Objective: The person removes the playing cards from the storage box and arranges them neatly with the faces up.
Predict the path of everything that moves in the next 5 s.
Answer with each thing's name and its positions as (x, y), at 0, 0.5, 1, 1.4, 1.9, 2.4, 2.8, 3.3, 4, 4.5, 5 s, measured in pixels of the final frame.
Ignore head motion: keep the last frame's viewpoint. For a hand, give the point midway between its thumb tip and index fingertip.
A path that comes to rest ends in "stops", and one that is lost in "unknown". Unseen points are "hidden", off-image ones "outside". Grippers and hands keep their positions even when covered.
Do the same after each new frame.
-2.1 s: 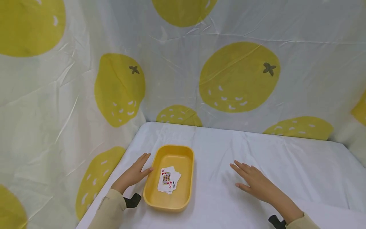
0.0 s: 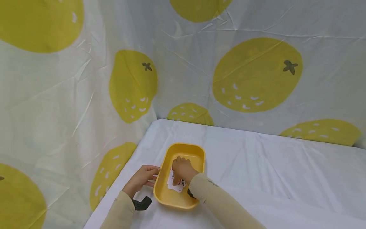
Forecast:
king of hearts card: (173, 179) (175, 166) (201, 155) (219, 170) (213, 176) stops
ace of spades card: (181, 180) (181, 180) (181, 180) (181, 180) (181, 180) (181, 180) (181, 180) (178, 178) (176, 167) (193, 155) (226, 172)
right hand: (178, 178) (176, 159) (204, 144) (222, 162) (217, 168) (213, 151) (183, 151) (175, 170) (176, 158) (194, 145) (228, 161)

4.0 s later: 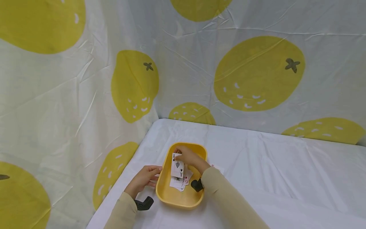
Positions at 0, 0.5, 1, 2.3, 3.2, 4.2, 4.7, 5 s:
ace of spades card: (178, 165) (194, 154) (228, 171) (234, 179) stops
joker card: hidden (178, 177) (178, 177) (178, 177) (178, 177) (177, 170) (176, 161) (188, 157)
right hand: (178, 157) (195, 144) (229, 161) (219, 159) (171, 160) (178, 163) (175, 151) (186, 146)

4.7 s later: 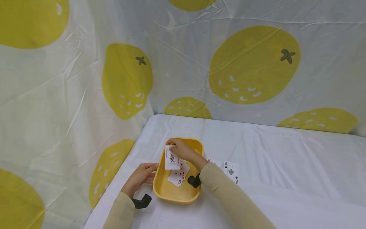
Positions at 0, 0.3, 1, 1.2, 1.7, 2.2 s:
joker card: (172, 158) (184, 153) (236, 162) (246, 169) (249, 176) (249, 177)
right hand: (171, 148) (182, 142) (236, 150) (245, 158) (250, 166) (249, 166)

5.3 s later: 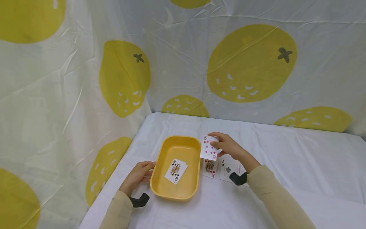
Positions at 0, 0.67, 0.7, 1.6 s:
six of diamonds card: (209, 148) (262, 175) (264, 177) (264, 181)
right hand: (212, 141) (265, 167) (267, 169) (265, 170)

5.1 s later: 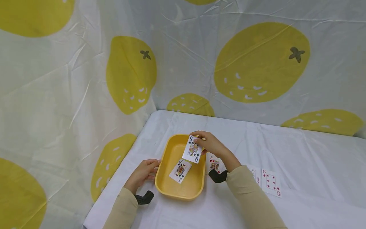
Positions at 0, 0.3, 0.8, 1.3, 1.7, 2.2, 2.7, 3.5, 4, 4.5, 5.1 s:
queen of spades card: (193, 149) (215, 149) (260, 160) (297, 183) (294, 188) (294, 190) stops
jack of clubs card: (181, 170) (181, 170) (181, 170) (181, 170) (181, 170) (181, 170) (181, 170) (181, 170) (181, 170) (178, 173) (173, 162)
right hand: (195, 139) (218, 138) (262, 148) (294, 169) (292, 176) (293, 179) (262, 158) (188, 145) (175, 167) (182, 172) (175, 154)

